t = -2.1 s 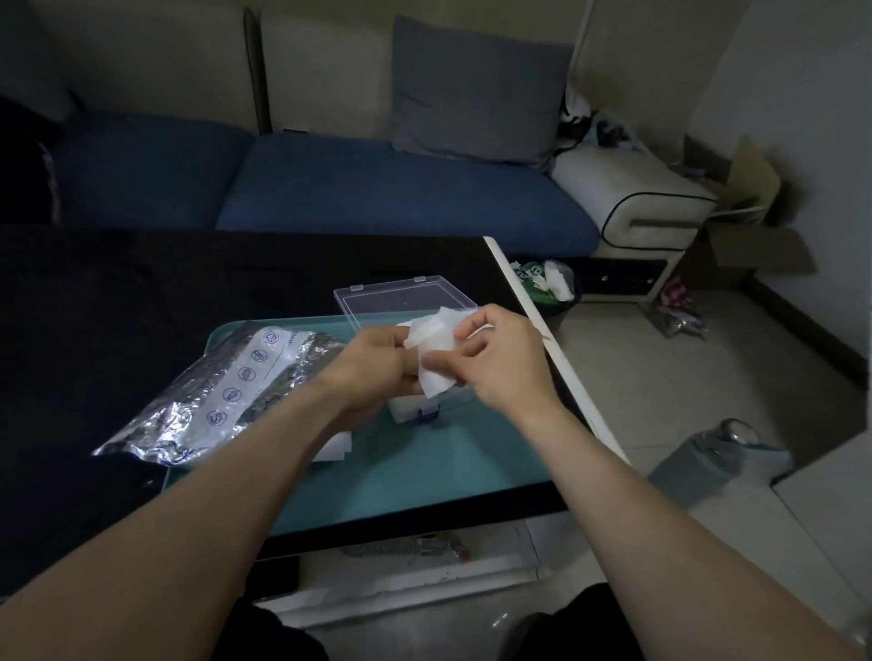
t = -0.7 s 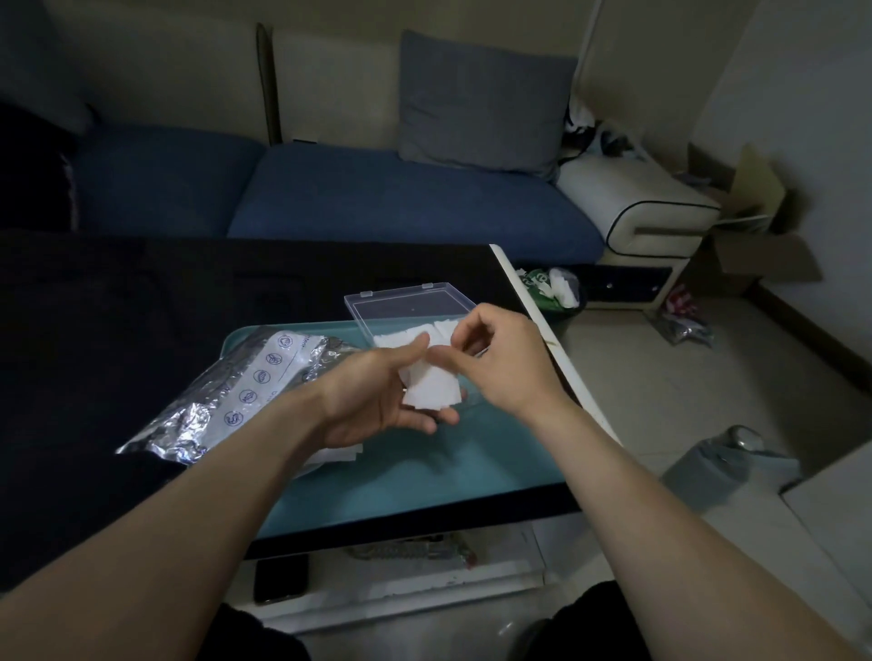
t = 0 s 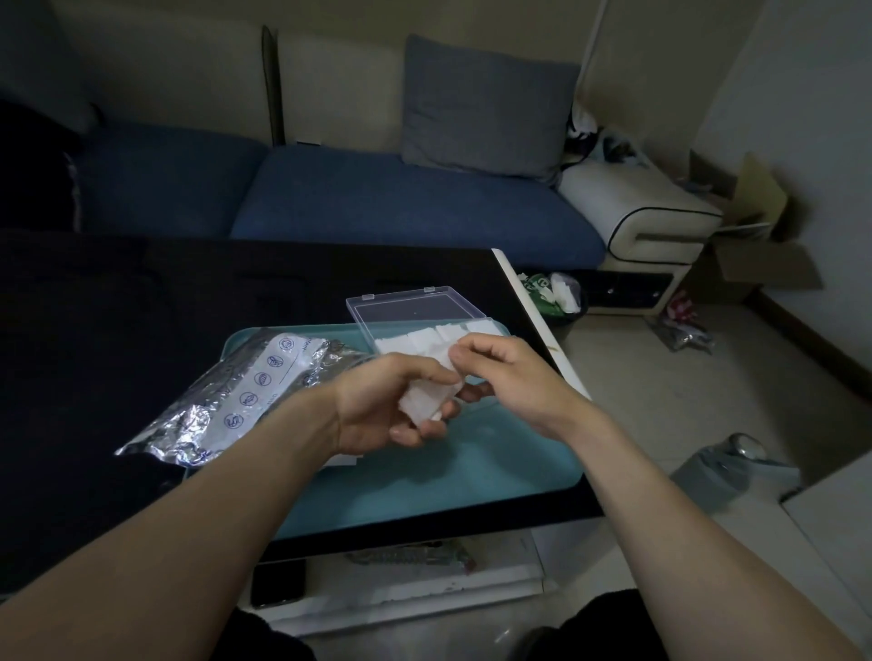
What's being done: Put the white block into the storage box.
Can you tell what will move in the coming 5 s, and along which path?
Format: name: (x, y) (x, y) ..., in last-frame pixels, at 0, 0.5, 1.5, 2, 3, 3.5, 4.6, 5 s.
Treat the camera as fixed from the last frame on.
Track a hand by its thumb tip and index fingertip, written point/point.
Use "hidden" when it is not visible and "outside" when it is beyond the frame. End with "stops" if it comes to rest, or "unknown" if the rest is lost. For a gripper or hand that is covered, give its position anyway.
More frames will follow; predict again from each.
stack of white pads: (428, 394) (432, 396) (435, 394) (426, 398) (438, 376) (434, 375) (408, 391) (418, 398)
left hand: (461, 384)/(475, 395) (460, 389)/(463, 412) (472, 403)/(480, 399) (461, 413)/(479, 420) (460, 342)/(476, 368) (457, 340)/(476, 371) (394, 402)/(394, 426) (394, 405)/(396, 424)
right hand: (449, 352)/(453, 377) (500, 315)/(492, 331) (414, 439)/(401, 342) (417, 442)/(399, 361) (428, 405)/(432, 368) (434, 378)/(438, 365) (421, 379)/(419, 387) (429, 397)/(419, 387)

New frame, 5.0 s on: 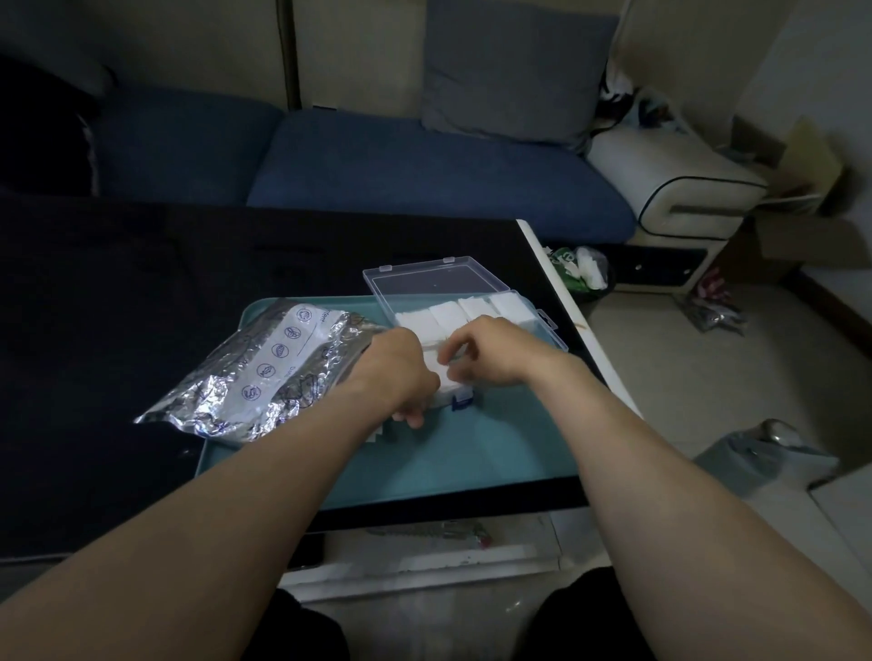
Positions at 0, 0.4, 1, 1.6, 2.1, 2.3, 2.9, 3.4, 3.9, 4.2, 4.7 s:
stack of white pads: hidden (351, 398) (351, 398) (336, 395) (418, 308) (444, 285) (429, 331) (433, 337) (435, 351) (440, 374) (427, 350)
left hand: (415, 381)/(416, 401) (383, 298)/(379, 312) (319, 333)/(320, 337) (311, 327)/(314, 338) (355, 290)/(339, 317) (403, 253)/(388, 263) (442, 316)/(456, 319) (440, 287)/(479, 321) (467, 332)/(480, 364) (470, 369)/(479, 394) (450, 304)/(471, 333)
right hand: (451, 374)/(441, 363) (443, 386)/(420, 358) (362, 392)/(369, 354) (330, 401)/(371, 386) (425, 311)/(434, 314) (449, 292)/(452, 295) (457, 314)/(459, 314) (457, 309)/(458, 313) (456, 312)/(434, 315) (501, 268)/(499, 281) (435, 319)/(448, 311)

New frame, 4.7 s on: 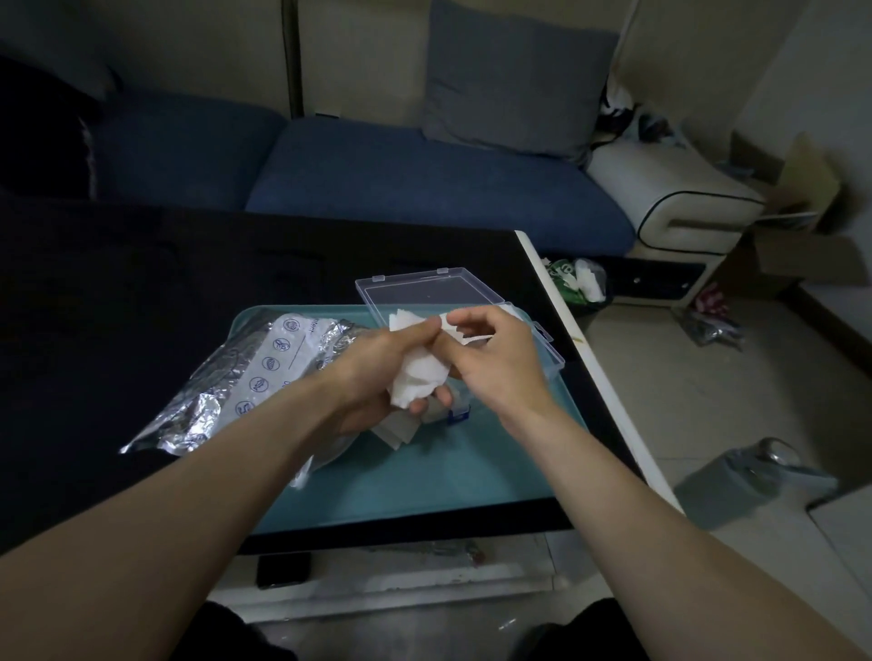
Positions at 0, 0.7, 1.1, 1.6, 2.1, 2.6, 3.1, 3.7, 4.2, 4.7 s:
stack of white pads: (418, 364) (422, 368) (420, 369) (448, 348) (448, 348) (445, 348) (452, 354) (451, 371) (439, 384) (439, 384)
left hand: (443, 317)/(465, 347) (432, 322)/(462, 346) (437, 306)/(487, 346) (441, 322)/(479, 357) (437, 363)/(457, 379) (433, 367)/(459, 363) (425, 320)/(455, 345) (487, 362)/(501, 340) (485, 319)/(498, 348) (460, 287)/(497, 358)
right hand: (429, 331)/(442, 323) (433, 344)/(440, 333) (431, 352)/(435, 331) (469, 327)/(464, 304) (485, 311)/(486, 297) (463, 326)/(458, 311) (466, 336)/(469, 315) (428, 411)/(428, 315) (421, 436)/(430, 348) (423, 419)/(423, 355)

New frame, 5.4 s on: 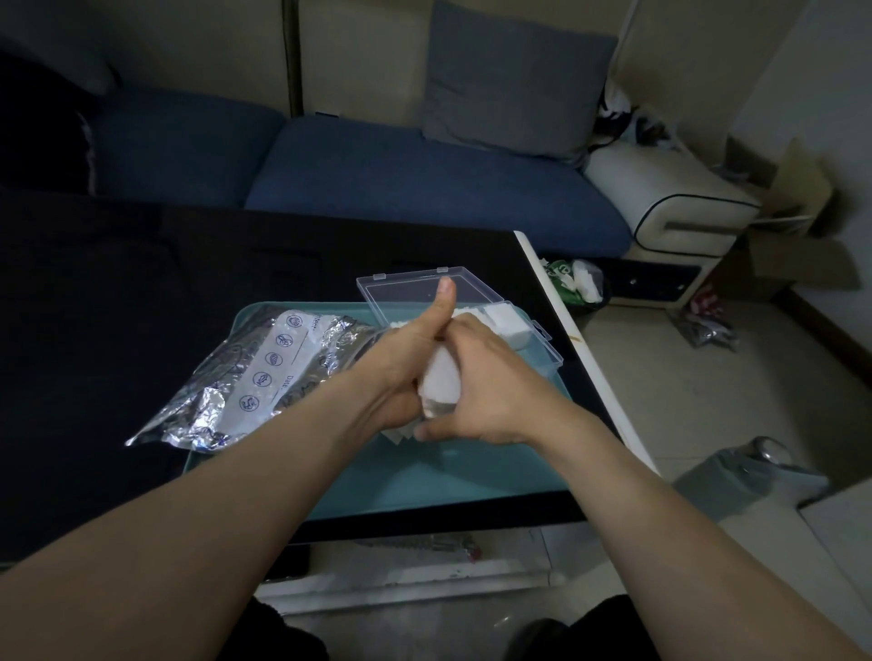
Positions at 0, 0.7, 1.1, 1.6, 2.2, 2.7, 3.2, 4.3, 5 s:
stack of white pads: (439, 380) (439, 376) (431, 348) (421, 327) (436, 344) (440, 367) (436, 379) hidden (432, 379)
left hand: (461, 277)/(494, 343) (478, 326)/(490, 338) (438, 313)/(452, 327) (424, 281)/(430, 282) (445, 300)/(463, 305) (413, 371)/(406, 392) (421, 368)/(409, 387) (361, 366)/(327, 328) (349, 367)/(324, 363)
right hand: (414, 430)/(420, 334) (419, 408)/(424, 347) (422, 373)/(450, 329) (419, 347)/(420, 359) (428, 349)/(428, 358) (457, 361)/(459, 375) (449, 377)/(462, 377) (387, 384)/(375, 378) (447, 351)/(459, 346)

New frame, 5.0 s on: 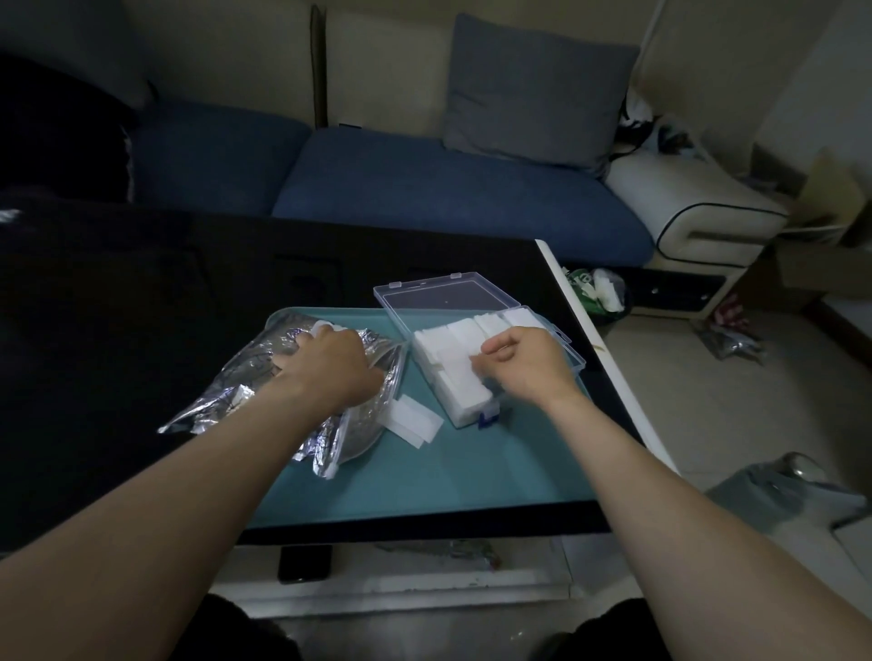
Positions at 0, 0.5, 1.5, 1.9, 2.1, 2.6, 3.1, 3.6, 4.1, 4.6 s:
silver foil bag: (286, 388) (287, 390) (295, 397) (297, 407) (295, 409) (298, 416) (303, 419) (304, 428) (324, 394) (324, 394)
stack of white pads: hidden hidden hidden (354, 410) (354, 410) (360, 404) (379, 402) (389, 405) (452, 339) (502, 357)
thin white pad: (411, 421) (411, 421) (398, 422) (407, 439) (387, 432) hidden hidden hidden hidden hidden
left hand: (376, 371)/(351, 367) (376, 374)/(351, 368) (345, 347)/(336, 363) (339, 359)/(333, 366) (343, 359)/(329, 372) (331, 349)/(328, 362) (330, 346)/(330, 355) (370, 336)/(353, 364) (387, 309)/(343, 291) (498, 352)/(504, 348)
right hand: (472, 358)/(484, 353) (466, 355)/(479, 355) (405, 428)/(397, 395) (418, 441)/(411, 418) (382, 426)/(406, 416) (332, 420)/(359, 409) (358, 398)/(389, 375) (369, 387)/(373, 382) (465, 337)/(463, 339) (514, 343)/(510, 335)

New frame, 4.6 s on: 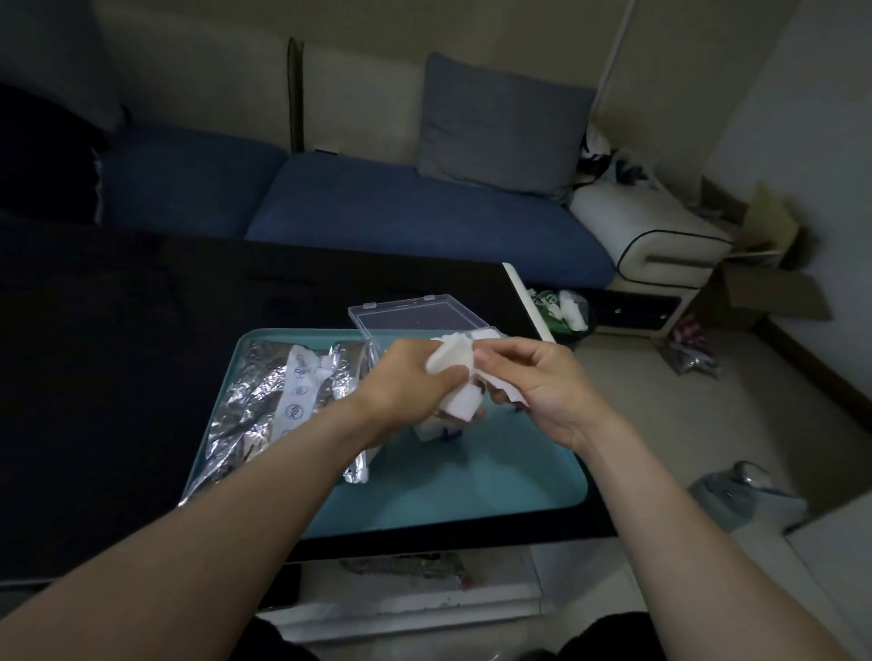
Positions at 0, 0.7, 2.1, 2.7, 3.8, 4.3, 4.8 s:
stack of white pads: (465, 373) (471, 376) (472, 418) (459, 391) (451, 379) stops
left hand: (460, 369)/(467, 365) (461, 338)/(496, 358) (487, 366)/(511, 406) (487, 377)/(507, 366) (505, 395)/(509, 370) (500, 388)/(501, 383) (485, 405)/(490, 394)
right hand: (475, 360)/(472, 353) (461, 340)/(486, 325) (469, 381)/(484, 348) (434, 436)/(443, 315) (434, 435)/(443, 354) (429, 439)/(439, 347) (429, 427)/(431, 354)

